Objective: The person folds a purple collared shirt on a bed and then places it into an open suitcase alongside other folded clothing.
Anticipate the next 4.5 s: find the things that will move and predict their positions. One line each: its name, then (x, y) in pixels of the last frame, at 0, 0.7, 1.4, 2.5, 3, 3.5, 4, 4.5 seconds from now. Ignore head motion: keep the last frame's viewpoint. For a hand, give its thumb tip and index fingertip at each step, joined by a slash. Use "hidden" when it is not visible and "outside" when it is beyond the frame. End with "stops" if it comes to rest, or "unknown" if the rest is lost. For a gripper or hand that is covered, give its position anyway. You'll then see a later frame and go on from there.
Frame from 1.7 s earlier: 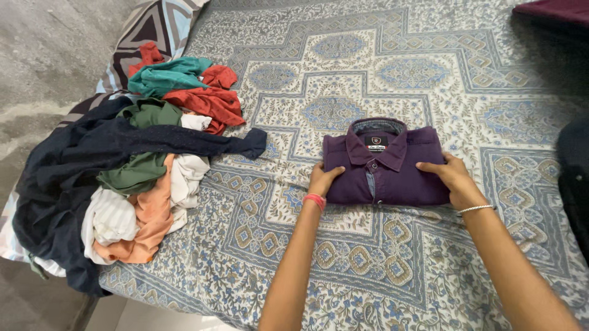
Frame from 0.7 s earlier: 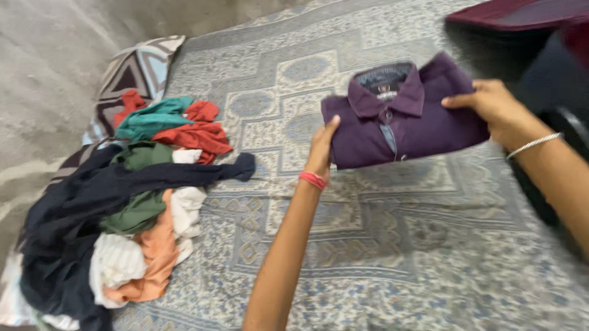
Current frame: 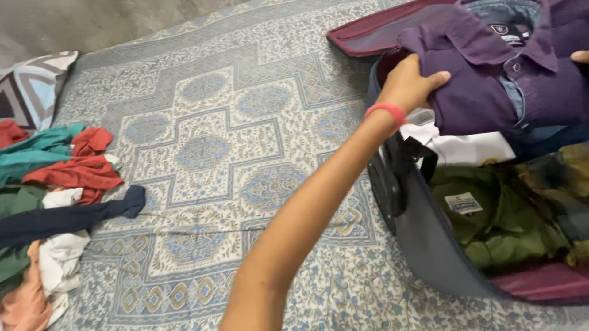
folded purple collared shirt: (506, 69) (448, 131) (450, 127) (454, 127) (442, 137) (442, 137) hidden hidden
left hand: (445, 76)/(426, 70) (413, 136)/(404, 123) (413, 139)/(406, 124) (430, 164)/(433, 152) (431, 109)/(434, 69) (278, 159)/(265, 128) (151, 222)/(125, 201) (27, 262)/outside
right hand: (534, 74)/(533, 67) (480, 120)/(484, 109) (481, 116)/(492, 73) (509, 130)/(474, 110) (450, 103)/(443, 74) (274, 161)/(270, 130) (148, 225)/(133, 203) (16, 259)/outside

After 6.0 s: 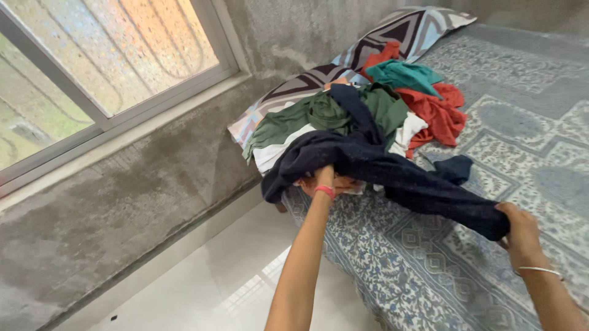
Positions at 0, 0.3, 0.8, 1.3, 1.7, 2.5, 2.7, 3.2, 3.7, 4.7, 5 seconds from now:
navy blue long-sleeved shirt: (373, 165) (482, 203) (539, 206) (530, 207) (558, 226) outside outside outside outside outside outside
left hand: (338, 158)/(338, 161) (392, 136)/(388, 146) (474, 223)/(472, 179) (426, 215)/(411, 180) (579, 292)/outside (560, 282)/outside (524, 228)/(552, 213) (455, 180)/(457, 174) (457, 198)/(455, 189) (474, 171)/(473, 167) (554, 222)/(582, 215)
right hand: (502, 207)/(495, 208) outside outside (534, 259)/(573, 249) (516, 202)/(519, 182) outside (574, 261)/outside outside outside outside outside

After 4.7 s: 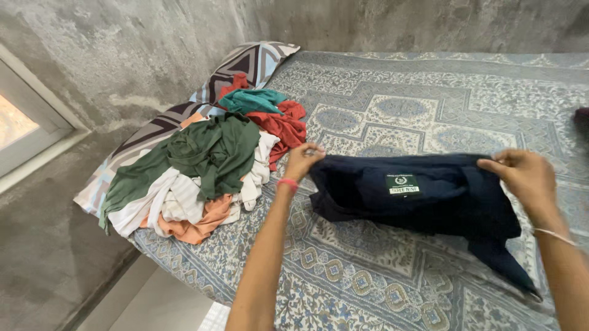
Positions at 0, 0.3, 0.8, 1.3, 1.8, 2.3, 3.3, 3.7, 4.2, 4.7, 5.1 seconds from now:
navy blue long-sleeved shirt: (423, 195) (437, 197) (432, 192) (431, 191) (427, 192) (430, 191) (429, 192) stops
left hand: (324, 154)/(323, 151) (381, 175)/(392, 163) (377, 182)/(370, 175) (384, 188)/(381, 189) (383, 197)/(382, 197) (384, 199)/(384, 200) (392, 209)/(386, 202) (387, 204)/(384, 202) stops
right hand: (481, 164)/(490, 164) (402, 175)/(418, 156) (403, 188)/(397, 175) (388, 198)/(388, 191) (393, 197)/(394, 191) (393, 202)/(393, 192) stops

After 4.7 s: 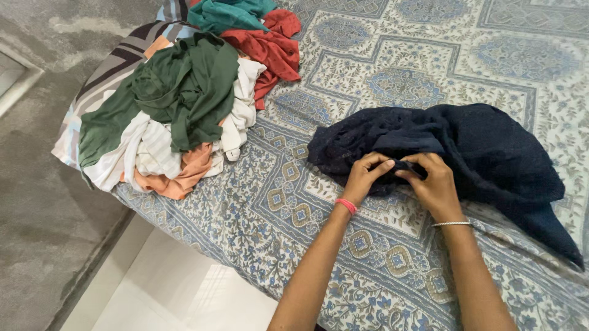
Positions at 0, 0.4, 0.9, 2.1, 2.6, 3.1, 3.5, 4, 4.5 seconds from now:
navy blue long-sleeved shirt: (449, 152) (446, 153) (446, 152) (422, 112) (451, 180) (447, 162) (438, 162) (438, 163) (435, 165)
left hand: (392, 165)/(391, 166) (394, 165)/(391, 164) (398, 169)/(392, 164) (331, 43)/(321, 44) (329, 126)/(330, 130) (318, 144)/(312, 150) (330, 156)/(319, 149) (346, 166)/(342, 164) (354, 155)/(348, 155)
right hand: (399, 173)/(406, 159) (404, 172)/(405, 159) (407, 169)/(409, 162) (469, 123)/(461, 112) (493, 143)/(480, 130) (390, 188)/(393, 171) (357, 163)/(353, 154) (355, 160)/(358, 156) (359, 158)/(360, 153)

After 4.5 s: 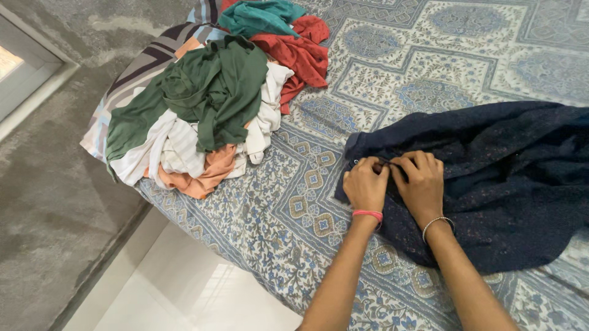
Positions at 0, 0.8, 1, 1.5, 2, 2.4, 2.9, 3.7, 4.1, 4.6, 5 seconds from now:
left hand: (386, 164)/(380, 164) (387, 170)/(384, 169) (386, 169)/(384, 168) (386, 171)/(382, 166) (391, 172)/(384, 170) (392, 171)/(387, 169) (392, 172)/(388, 171) (389, 172)/(385, 159) (389, 175)/(387, 166) (382, 170)/(384, 163) (368, 166)/(369, 159)
right hand: (392, 167)/(394, 162) (396, 171)/(393, 164) (396, 169)/(395, 163) (395, 172)/(397, 165) (399, 170)/(401, 166) (400, 169)/(400, 165) (399, 171)/(401, 166) (398, 173)/(402, 168) (399, 173)/(402, 169) (399, 172)/(398, 166) (438, 163)/(443, 161)

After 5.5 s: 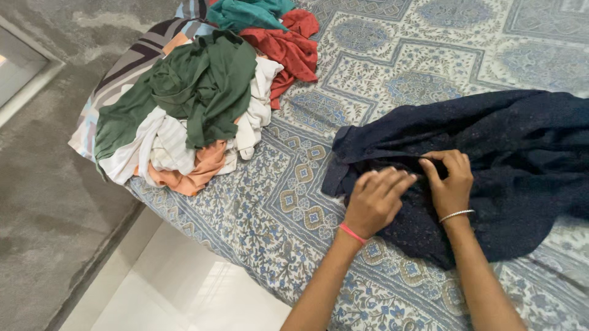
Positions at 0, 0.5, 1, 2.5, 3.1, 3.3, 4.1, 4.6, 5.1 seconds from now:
navy blue long-sleeved shirt: (465, 167) (472, 170) (481, 169) (443, 158) (432, 161) (439, 161) stops
left hand: (395, 189)/(405, 172) (393, 187)/(388, 176) (362, 179)/(344, 168) (368, 168)/(358, 161) (371, 171)/(366, 168) (368, 173)/(366, 170) (362, 169)/(357, 155) (368, 172)/(369, 160) (356, 165)/(358, 156)
right hand: (422, 160)/(427, 157) (423, 176)/(421, 164) (446, 167)/(452, 166) (373, 161)/(372, 148) (379, 166)/(383, 161) (378, 163)/(382, 157) (373, 172)/(377, 164) (375, 170)/(378, 166) (437, 155)/(441, 153)

